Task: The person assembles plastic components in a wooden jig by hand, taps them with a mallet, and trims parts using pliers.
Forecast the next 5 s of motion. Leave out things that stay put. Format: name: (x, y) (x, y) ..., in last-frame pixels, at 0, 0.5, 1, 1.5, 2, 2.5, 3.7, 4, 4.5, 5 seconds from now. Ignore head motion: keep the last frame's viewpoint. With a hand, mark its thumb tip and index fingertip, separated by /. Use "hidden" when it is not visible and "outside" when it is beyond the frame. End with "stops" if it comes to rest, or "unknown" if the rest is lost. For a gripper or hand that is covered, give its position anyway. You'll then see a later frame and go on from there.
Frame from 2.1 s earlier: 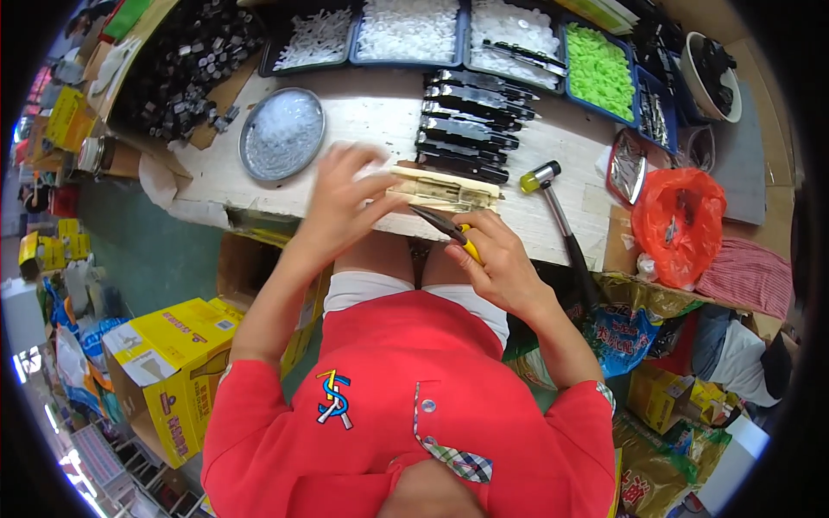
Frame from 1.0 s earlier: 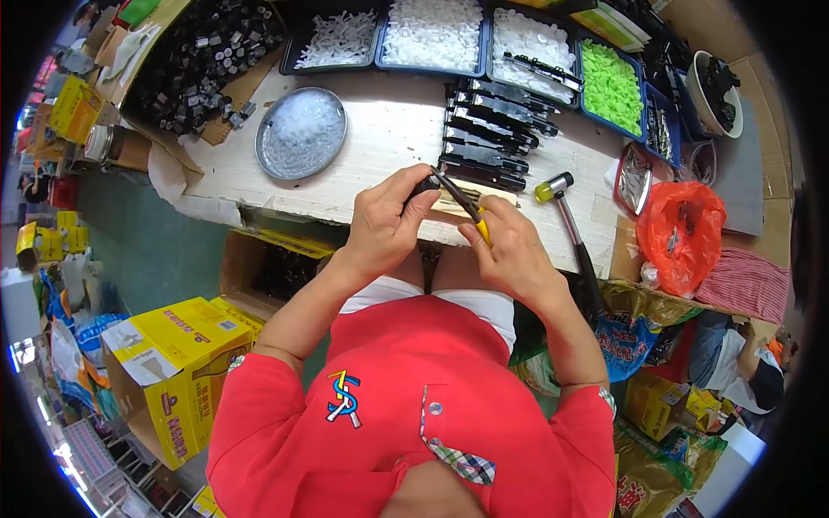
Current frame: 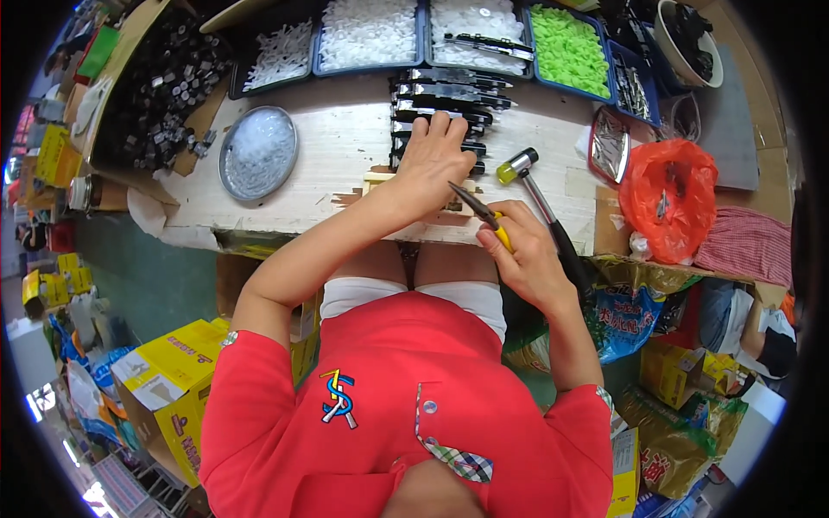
yellow-handled pliers: (483, 212) (494, 198) (485, 184) (455, 191) (427, 229) (439, 219) (429, 188) (425, 215) (427, 215) (478, 201)
long black plastic assembly: (438, 161) (441, 151) (396, 169) (386, 188) (336, 267) hidden hidden hidden hidden hidden
long black plastic assembly: hidden hidden (440, 145) (440, 145) (440, 145) (440, 145) (370, 183) (351, 248) hidden hidden
left hand: (459, 172)/(457, 168) (462, 164)/(456, 159) (405, 152)/(423, 123) (410, 183)/(416, 168) (365, 218)/(385, 233) (379, 187)/(377, 166) (386, 181)/(384, 164) (368, 199)/(378, 207) (333, 238)/(325, 201) (480, 118)/(485, 101)
right hand: (478, 239)/(492, 233) (492, 221)/(503, 212) (480, 206)/(489, 196) (453, 214)/(463, 198) (439, 254)/(445, 238) (445, 239)/(458, 224) (431, 211)/(444, 201) (434, 242)/(446, 233) (427, 239)/(443, 226) (474, 224)/(489, 215)

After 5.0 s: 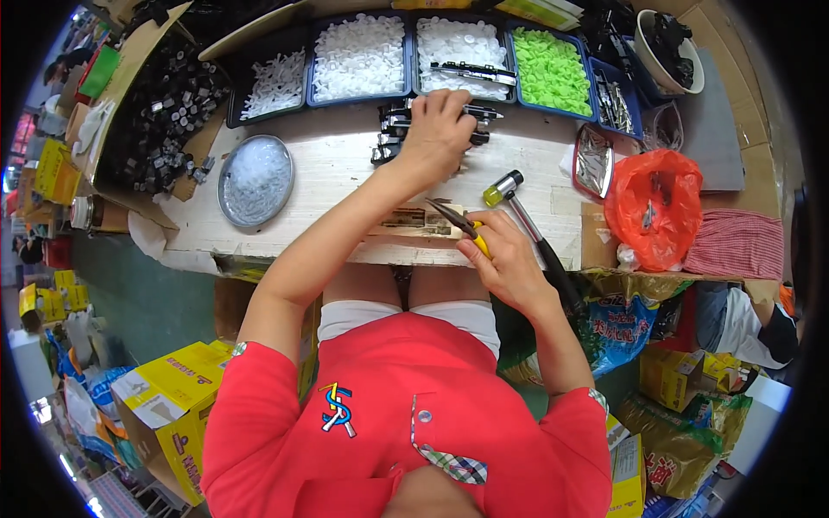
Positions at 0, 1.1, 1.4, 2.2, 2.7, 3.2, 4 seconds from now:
yellow-handled pliers: (464, 225) (435, 216) (430, 240) (456, 235) (482, 199) (445, 210) (425, 252)
long black plastic assembly: (447, 131) (382, 211) (354, 272) hidden hidden hidden hidden
long black plastic assembly: hidden (423, 165) (423, 165) (423, 165) (396, 152) (385, 203) (355, 283)
left hand: (464, 144)/(469, 127) (399, 212)/(396, 188) (371, 228)/(394, 233) (323, 241)/(322, 241) (412, 161)/(415, 133) (402, 208)/(396, 188) (362, 243)/(386, 251)
right hand: (461, 247)/(475, 238) (433, 241)/(446, 234) (437, 266)/(444, 253) (454, 258)/(467, 249) (475, 223)/(482, 213) (440, 231)/(451, 217) (441, 273)/(448, 261)

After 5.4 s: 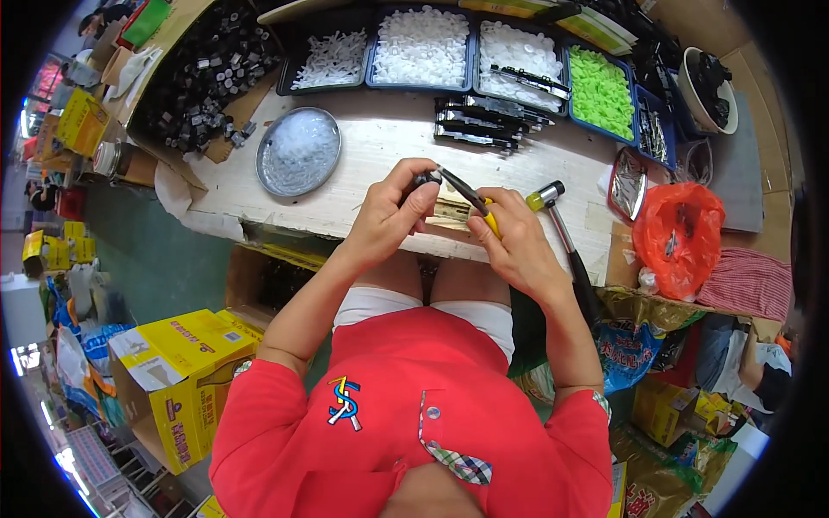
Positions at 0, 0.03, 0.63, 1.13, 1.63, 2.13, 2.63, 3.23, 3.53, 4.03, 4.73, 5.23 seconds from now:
yellow-handled pliers: (474, 199) (473, 201) (443, 246) (470, 235) (503, 220) (502, 185) (481, 203) (436, 250) (464, 238) (502, 199) (470, 210) (433, 247)
long black plastic assembly: (418, 188) (418, 191) (374, 271) hidden hidden hidden hidden hidden hidden hidden hidden hidden
long black plastic assembly: hidden hidden hidden hidden (487, 124) (430, 152) (432, 185) (315, 291) hidden hidden hidden hidden
long black plastic assembly: (475, 137) (475, 137) (475, 137) (475, 137) (475, 137) (475, 137) (475, 137) (475, 137) (475, 137) (422, 174) (417, 201) hidden
left hand: (432, 186)/(438, 172) (435, 191)/(438, 176) (388, 232)/(408, 242) (445, 169)/(445, 143) (508, 131)/(515, 121) (450, 156)/(450, 135) (447, 188)/(446, 169) (330, 302)/(328, 285) (407, 211)/(421, 187) (426, 160)/(438, 132) (434, 198)/(436, 192) (344, 282)/(344, 280)
right hand: (476, 222)/(482, 206) (474, 223)/(481, 208) (450, 273)/(462, 261) (472, 257)/(485, 248) (500, 244)/(513, 238) (498, 208)/(505, 198) (477, 225)/(488, 217) (441, 271)/(453, 254) (468, 259)/(480, 245) (496, 221)/(504, 213) (471, 235)/(483, 233) (441, 270)/(455, 254)

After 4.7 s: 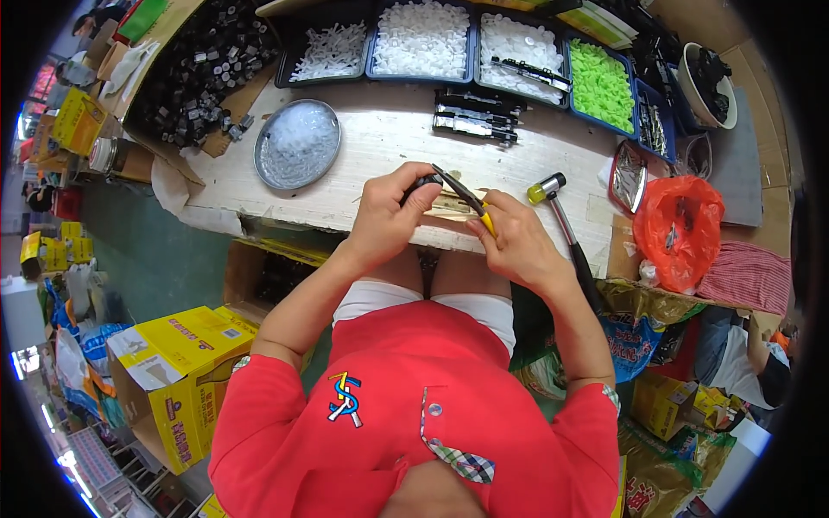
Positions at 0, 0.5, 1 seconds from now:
yellow-handled pliers: (470, 199) (433, 237) (495, 213)
left hand: (434, 188)/(436, 182) (343, 276)/(342, 274) (480, 143)/(483, 129)
right hand: (472, 225)/(483, 222) (441, 261)/(455, 245) (492, 238)/(507, 232)

